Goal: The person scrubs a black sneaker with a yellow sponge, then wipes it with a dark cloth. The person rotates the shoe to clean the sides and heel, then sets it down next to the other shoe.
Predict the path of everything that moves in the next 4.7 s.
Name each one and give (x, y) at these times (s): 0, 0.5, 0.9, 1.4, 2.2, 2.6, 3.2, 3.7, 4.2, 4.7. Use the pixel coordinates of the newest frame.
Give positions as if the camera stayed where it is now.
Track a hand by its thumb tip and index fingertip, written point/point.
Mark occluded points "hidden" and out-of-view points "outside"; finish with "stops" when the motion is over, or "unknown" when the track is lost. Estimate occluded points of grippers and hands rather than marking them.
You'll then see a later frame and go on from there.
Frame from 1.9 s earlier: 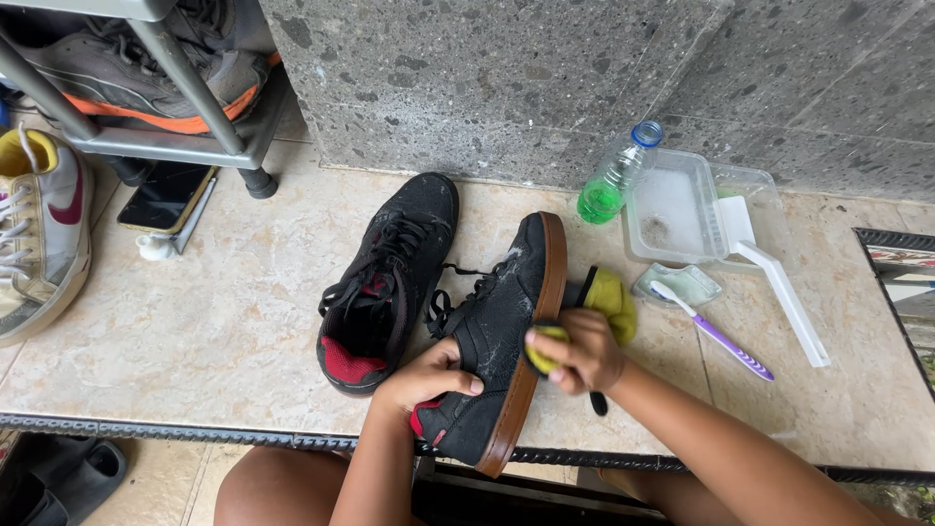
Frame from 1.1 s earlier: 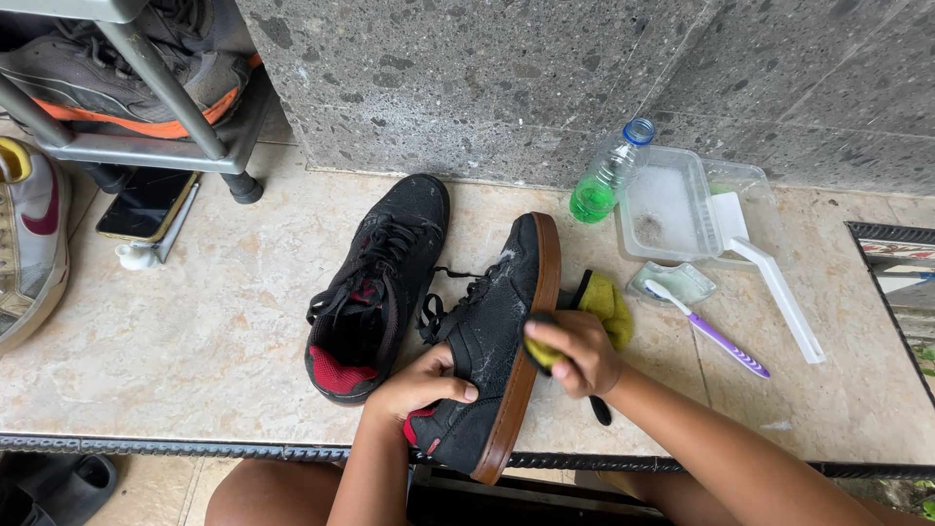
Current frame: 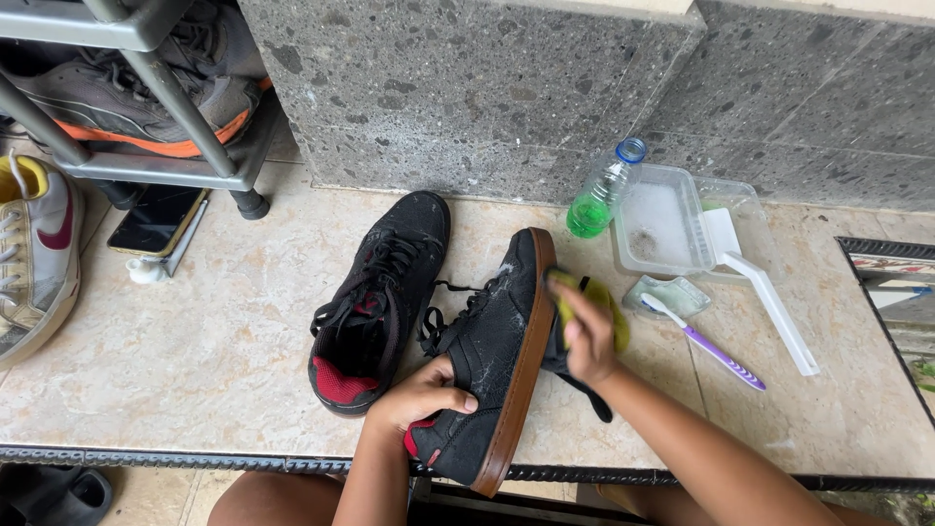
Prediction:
yellow and dark gray cloth: (587, 319) (578, 316) (577, 314) (578, 309) (574, 307) (575, 313) (572, 304) stops
right hand: (572, 324)/(554, 288) (588, 243)/(562, 227) (579, 288)/(551, 261) (587, 306)/(556, 271) (578, 305)/(552, 273) (570, 250)/(547, 225) (571, 272)/(535, 245) (569, 300)/(542, 261) (575, 253)/(546, 225) (569, 270)/(544, 236)

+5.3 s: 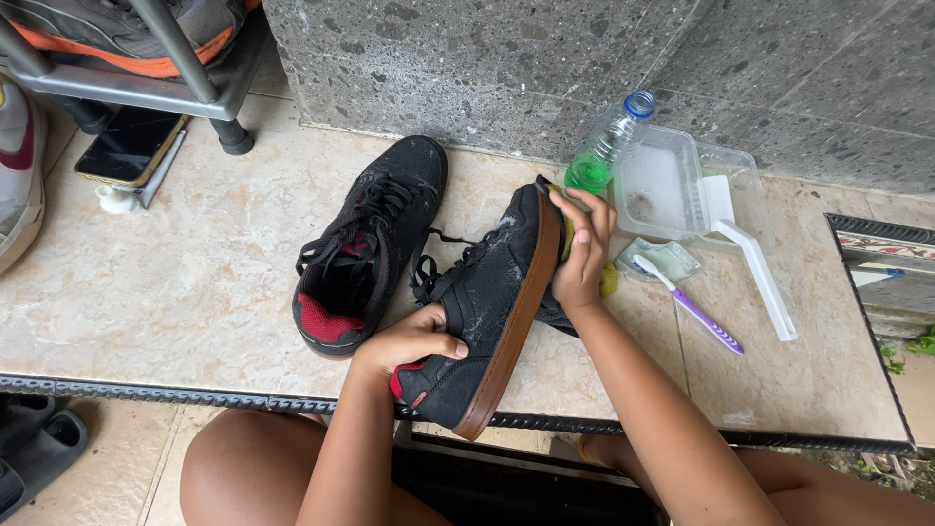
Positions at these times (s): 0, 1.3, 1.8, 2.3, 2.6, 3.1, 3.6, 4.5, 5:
black sneaker with red lining and gum sole: (489, 305) (494, 309) (498, 308) (475, 280) (478, 274) (475, 272) (490, 272) (511, 280) (507, 276)
black sneaker with red lining and gum sole: (370, 245) (370, 245) (370, 245) (370, 245) (370, 245) (370, 245) (370, 245) (370, 245) (388, 235)
yellow and dark gray cloth: (573, 263) (573, 283) (578, 256) (563, 269) (584, 274) (587, 278) (580, 277) (586, 267) (586, 267)
left hand: (463, 360)/(474, 351) (470, 360)/(487, 344) (474, 360)/(490, 342) (467, 333)/(475, 316) (472, 324)/(486, 307) (467, 322)/(481, 305) (492, 317)/(501, 317) (446, 282)/(446, 269) (350, 284)/(328, 246)
right hand: (585, 231)/(552, 193) (542, 213)/(545, 203) (556, 171)/(559, 165) (575, 231)/(576, 211) (587, 280)/(630, 265) (610, 326)/(629, 292) (533, 334)/(567, 290) (545, 332)/(562, 293) (522, 340)/(546, 286)

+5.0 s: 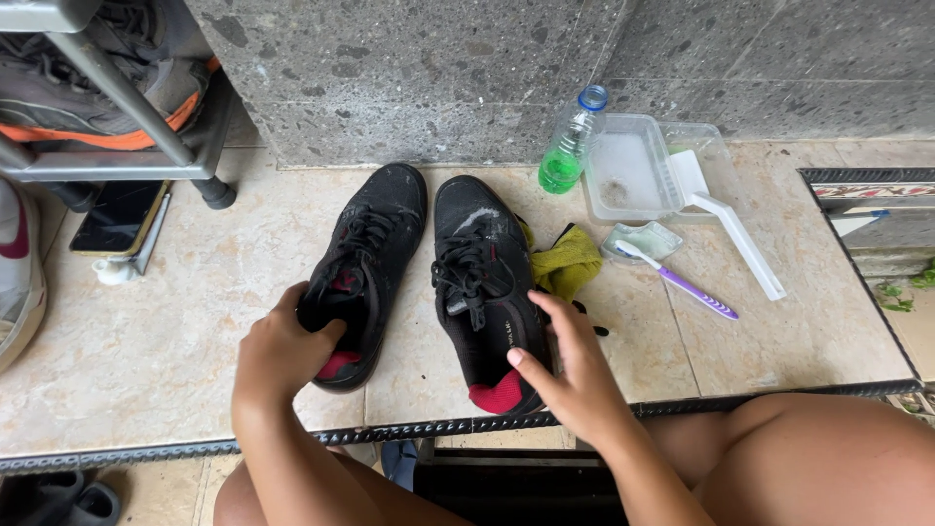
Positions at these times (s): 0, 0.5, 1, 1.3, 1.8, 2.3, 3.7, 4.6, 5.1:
black sneaker with red lining and gum sole: (486, 292) (483, 286) (477, 278) (446, 256) (417, 249) (388, 243) stops
black sneaker with red lining and gum sole: (362, 273) (361, 272) (333, 293) (331, 200) (468, 219) (499, 201) (453, 226) (502, 274) (487, 274)
yellow and dark gray cloth: (564, 267) (564, 267) (564, 267) (564, 267) (568, 280) hidden (503, 182) (578, 254) (574, 250)
left hand: (336, 325)/(311, 290) (312, 329)/(332, 294) (274, 377)/(278, 392) (303, 341)/(311, 328) (448, 342)/(456, 325) (475, 320)/(479, 292) (414, 331)/(414, 308) (497, 304)/(495, 272) (487, 318)/(461, 258)
right hand: (512, 352)/(529, 294) (482, 408)/(489, 347) (474, 383)/(499, 360) (418, 355)/(433, 330) (546, 315)/(542, 280) (539, 247)/(530, 235) (502, 199)/(506, 210) (554, 294)/(548, 290) (539, 268)/(543, 275)

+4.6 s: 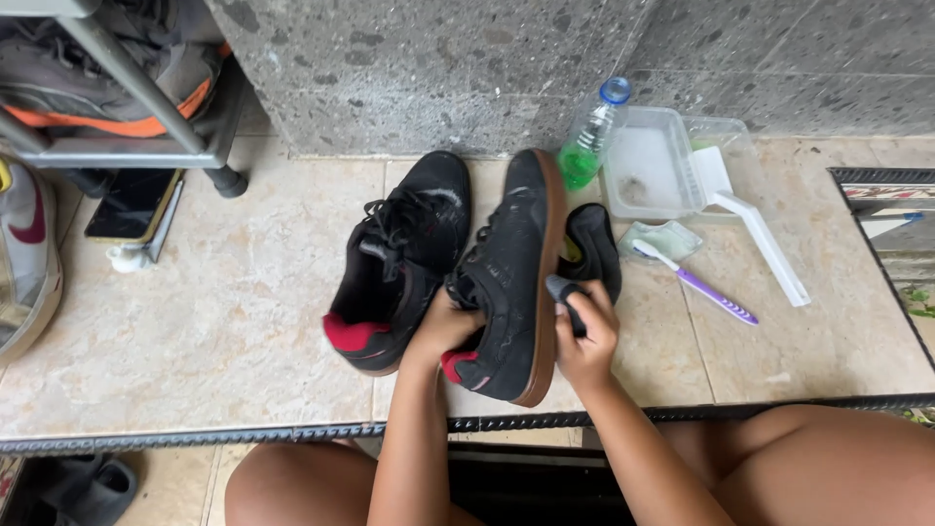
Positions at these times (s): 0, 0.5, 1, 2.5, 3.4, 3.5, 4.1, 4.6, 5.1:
black sneaker with red lining and gum sole: (508, 281) (492, 282) stops
yellow and dark gray cloth: (587, 263) (584, 258) (574, 262) (571, 262) (572, 255) (572, 255) (576, 256) (571, 274) (568, 273)
left hand: (503, 309)/(501, 277) (492, 324)/(468, 263) (479, 316)/(460, 266) (467, 311)/(464, 278) (476, 304)/(460, 273) (477, 306)/(461, 273) (481, 308)/(461, 274) (484, 312)/(464, 279) (480, 305)/(462, 274)
right hand: (561, 303)/(555, 298) (547, 275)/(551, 281) (545, 295)/(542, 311) (550, 285)/(543, 306) (542, 278)/(542, 293) (545, 273)/(541, 289) (550, 283)/(540, 303) (550, 283)/(539, 287) (571, 304)/(541, 309)

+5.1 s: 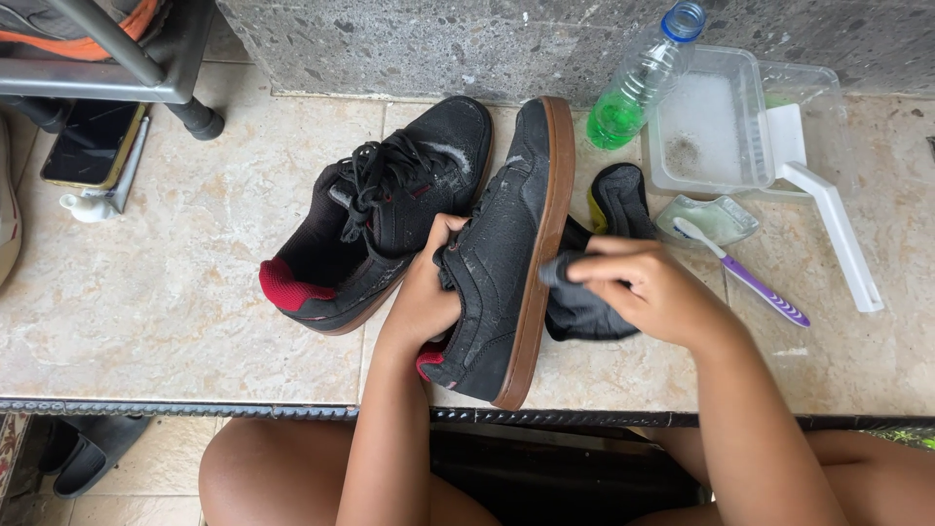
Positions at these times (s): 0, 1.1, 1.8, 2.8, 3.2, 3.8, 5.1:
black sneaker with red lining and gum sole: (503, 256) (499, 258) (509, 257) (509, 233) (500, 232) (506, 232) (514, 252)
yellow and dark gray cloth: (602, 251) (598, 241) (600, 240) (603, 213) (608, 218) (613, 220) (605, 247)
left hand: (492, 278)/(473, 239) (483, 271)/(469, 242) (488, 274)/(476, 236) (485, 259)/(470, 207) (488, 252)/(467, 212) (487, 254)/(467, 214) (477, 264)/(480, 236)
right hand: (599, 285)/(563, 288) (579, 252)/(563, 273) (580, 260)/(565, 283) (576, 219)/(572, 223) (566, 216)/(562, 216) (579, 213)/(571, 218) (577, 279)/(571, 284)

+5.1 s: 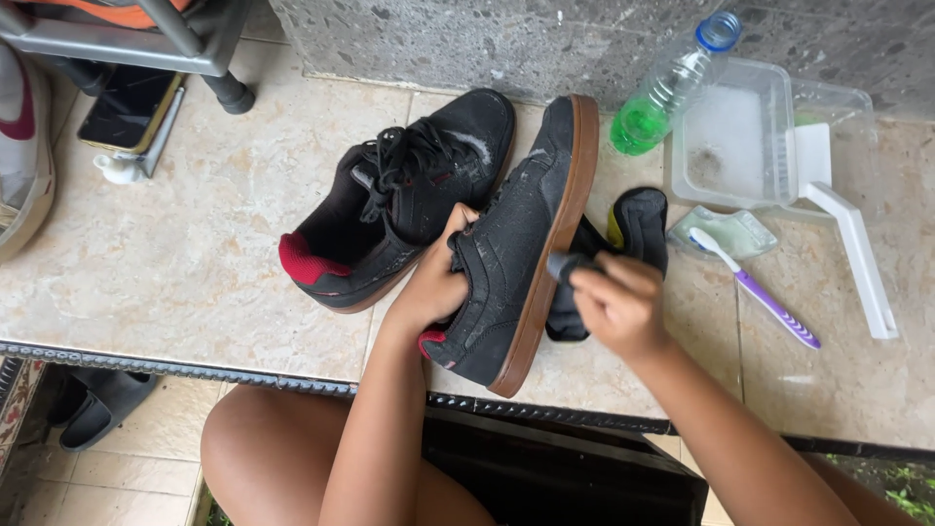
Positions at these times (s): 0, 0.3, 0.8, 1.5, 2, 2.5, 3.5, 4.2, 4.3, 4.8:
black sneaker with red lining and gum sole: (519, 248) (518, 254) (528, 256) stops
yellow and dark gray cloth: (611, 251) (609, 266) (605, 264) (603, 273) (603, 287) (610, 268) (621, 256) (618, 249) (604, 263) (620, 249)
left hand: (480, 257)/(486, 229) (490, 258)/(484, 236) (509, 256)/(494, 245) (509, 257)/(501, 239) (498, 268)/(502, 238) (492, 274)/(506, 234) (490, 269)/(503, 235) (491, 266)/(503, 236) (490, 268)/(504, 237) (497, 262)/(504, 236)
right hand: (580, 281)/(573, 285) (569, 324)/(566, 333) (587, 275)/(581, 284) (592, 270)/(576, 296) (621, 270)/(611, 272) (619, 233)/(615, 220) (634, 202)/(613, 193) (629, 191)/(610, 199) (611, 223)/(601, 235) (622, 196)/(599, 193)

